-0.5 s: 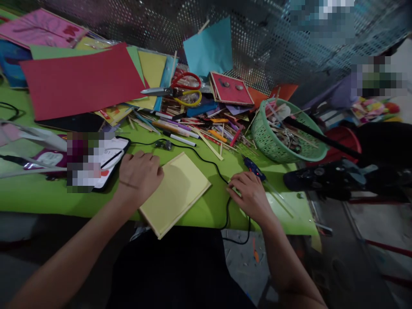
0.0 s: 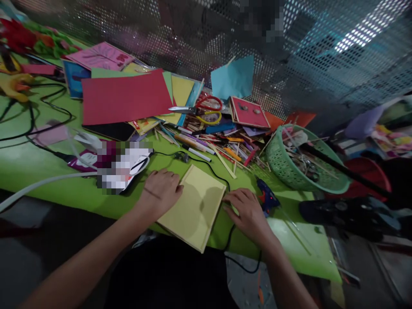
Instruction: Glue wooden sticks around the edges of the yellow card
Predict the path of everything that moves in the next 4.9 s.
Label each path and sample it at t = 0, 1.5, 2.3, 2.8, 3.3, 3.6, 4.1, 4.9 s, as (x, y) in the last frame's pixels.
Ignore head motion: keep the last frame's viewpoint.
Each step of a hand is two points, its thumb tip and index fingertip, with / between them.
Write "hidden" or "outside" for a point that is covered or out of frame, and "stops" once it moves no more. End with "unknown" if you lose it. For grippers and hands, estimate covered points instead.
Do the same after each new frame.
thin wooden stick: hidden (242, 176) (207, 175) (207, 176) (207, 177) (207, 176) (206, 176) (209, 172)
left hand: (178, 184)/(174, 188) (187, 171)/(191, 165) (183, 168)/(186, 166) (184, 168)/(185, 167) (187, 168)/(187, 169) (187, 166)/(187, 169) (188, 166)/(187, 169) (193, 163)/(194, 161)
right hand: (225, 206)/(223, 202) (247, 181)/(245, 181) (232, 186)/(229, 189) (231, 185)/(229, 187) (230, 186)/(227, 187) (228, 186)/(226, 186) (225, 183)/(224, 185) (230, 180)/(228, 183)

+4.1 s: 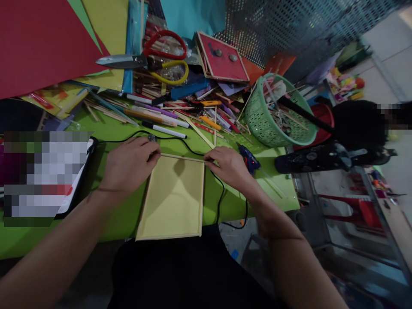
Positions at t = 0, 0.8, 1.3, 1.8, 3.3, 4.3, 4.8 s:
thin wooden stick: (183, 158) (185, 153) (212, 148) (207, 132) (177, 118) (175, 123) (179, 122)
orange-handled cutter: (209, 123) (209, 123) (209, 123) (209, 123) (203, 136) (196, 134) (198, 134)
left hand: (156, 152)/(157, 155) (161, 148)/(162, 144) (209, 151)/(205, 155) (196, 145)/(196, 149) (184, 118)/(178, 123) (176, 122)/(174, 125) (181, 126)/(177, 127)
right hand: (205, 161)/(205, 163) (210, 157)/(209, 160) (218, 153)/(215, 155) (218, 132)/(214, 136) (196, 145)/(191, 132) (189, 141)/(187, 136) (192, 140)/(192, 138)

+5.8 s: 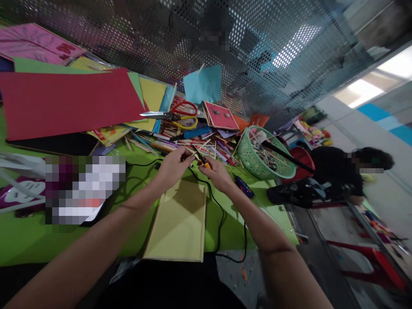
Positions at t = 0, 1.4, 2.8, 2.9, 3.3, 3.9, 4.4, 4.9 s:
orange-handled cutter: (205, 163) (205, 164) (205, 167) (205, 168) (205, 169) (207, 167) (207, 167) (213, 152)
left hand: (195, 157)/(192, 160) (194, 157)/(187, 167) (193, 159)/(188, 169) (193, 159)/(188, 169) (193, 160)/(187, 169) (196, 159)/(189, 170) (198, 160)/(194, 169) (189, 160)/(196, 156)
right hand: (199, 167)/(199, 167) (199, 170)/(197, 167) (200, 172)/(201, 171) (200, 172)/(201, 172) (201, 173)/(201, 172) (200, 173)/(197, 170) (201, 171)/(199, 169) (208, 153)/(215, 141)

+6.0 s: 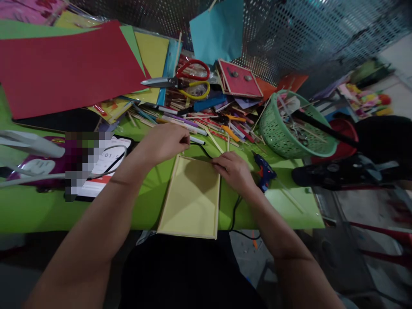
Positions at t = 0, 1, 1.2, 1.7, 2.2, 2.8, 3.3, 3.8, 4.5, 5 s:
thin wooden stick: (195, 158) (206, 161) (204, 161) (206, 158) (182, 144) (182, 145) (183, 146) (185, 144) (195, 136) (180, 119)
pale flat wooden stick: (214, 141) (214, 141) (214, 141) (214, 141) (214, 141) (214, 141) (218, 141) (230, 145) (221, 177) (221, 177)
left hand: (185, 144)/(185, 146) (188, 156)/(188, 157) (188, 156)/(187, 157) (186, 151)/(186, 153) (181, 133)/(188, 128) (180, 141)/(183, 143) (178, 143)/(181, 143) (181, 138)/(183, 141) (185, 136)/(188, 138) (179, 120)/(178, 116)
right hand: (214, 163)/(210, 164) (223, 159)/(219, 162) (219, 163)/(215, 165) (225, 160)/(222, 160) (228, 175)/(224, 175) (246, 173)/(238, 173) (224, 147)/(222, 145) (231, 154)/(228, 154) (211, 229)/(197, 221) (255, 196)/(252, 192)

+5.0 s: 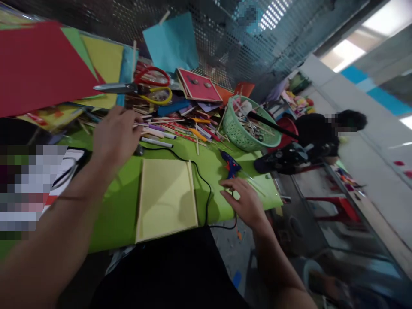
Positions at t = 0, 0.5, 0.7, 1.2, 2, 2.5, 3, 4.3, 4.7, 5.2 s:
thin wooden stick: (143, 125) (159, 128) (163, 130) (167, 136) (165, 141) stops
left hand: (141, 127)/(141, 123) (157, 132)/(158, 131) (159, 133)/(160, 133) (164, 142)/(167, 137) (171, 178)/(177, 174) (171, 179)/(176, 176) (171, 178)/(176, 176) (171, 170)/(173, 170) (154, 163)/(142, 164) (148, 179)/(139, 181)
right hand: (223, 190)/(221, 187) (232, 175)/(236, 176) (220, 179)/(218, 175) (213, 176)/(206, 172) (206, 176)/(192, 167) (205, 177)/(191, 167) (205, 177)/(191, 168) (205, 178)/(194, 169) (206, 186)/(195, 178) (206, 189)/(197, 179)

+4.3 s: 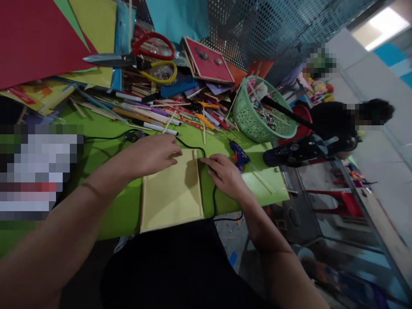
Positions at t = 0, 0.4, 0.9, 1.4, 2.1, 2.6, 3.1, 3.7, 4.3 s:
yellow card with stick border: (171, 189) (171, 189) (173, 187) (169, 198) (172, 193) (163, 192) (163, 192) (164, 189) (159, 184)
left hand: (174, 159)/(176, 159) (155, 150)/(142, 152) (149, 168)/(140, 170) (146, 175)/(139, 179) (171, 228)/(183, 206) (143, 227)/(165, 206) (162, 210)/(171, 191) (160, 210)/(171, 191) (143, 203)/(160, 186)
right hand: (210, 169)/(198, 159) (211, 177)/(200, 168) (211, 180)/(201, 170) (214, 182)/(208, 169) (217, 178)/(209, 169) (208, 176)/(197, 174) (205, 177)/(199, 178) (205, 177)/(200, 178) (207, 175)/(197, 171)

